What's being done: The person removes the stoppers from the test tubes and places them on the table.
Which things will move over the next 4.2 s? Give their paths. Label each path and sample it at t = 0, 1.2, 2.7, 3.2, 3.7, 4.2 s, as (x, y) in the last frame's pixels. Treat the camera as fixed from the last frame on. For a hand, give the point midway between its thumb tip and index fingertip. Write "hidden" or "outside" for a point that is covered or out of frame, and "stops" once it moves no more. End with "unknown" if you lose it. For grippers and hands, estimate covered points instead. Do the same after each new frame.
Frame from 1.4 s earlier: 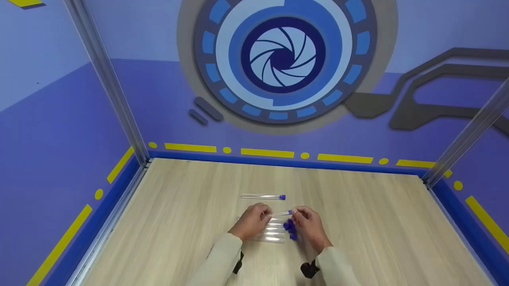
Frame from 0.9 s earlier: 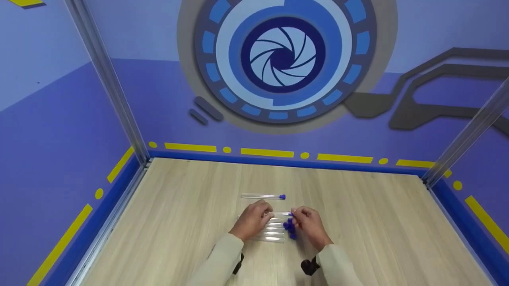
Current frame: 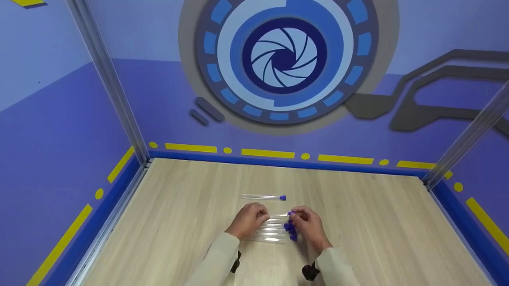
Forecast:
clear test tube: (262, 197) (262, 197) (263, 203) (272, 213) stops
blue stopper: (283, 198) (283, 198) (284, 201) (295, 211) stops
left hand: (272, 219) (266, 215) (262, 206) (272, 215) stops

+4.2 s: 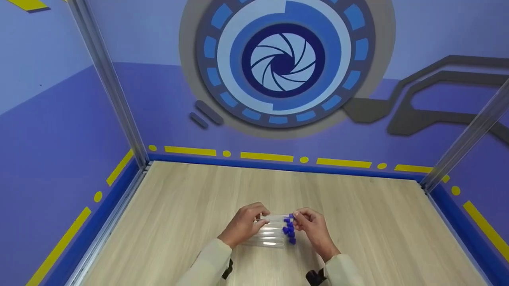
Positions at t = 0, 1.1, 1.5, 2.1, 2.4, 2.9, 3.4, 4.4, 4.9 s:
clear test tube: (271, 217) (269, 220) (269, 217) (270, 216) (271, 217) (269, 222) (256, 218) (258, 210) (262, 213)
blue stopper: (292, 215) (291, 217) (290, 217) (291, 220) (292, 220) (292, 221) (299, 218) (296, 231) (298, 233)
left hand: (272, 221) (269, 226) (267, 219) (269, 219) (269, 221) (271, 227) (255, 224) (259, 213) (263, 215)
right hand: (296, 216) (292, 219) (296, 217) (294, 220) (294, 221) (294, 222) (302, 219) (302, 233) (303, 231)

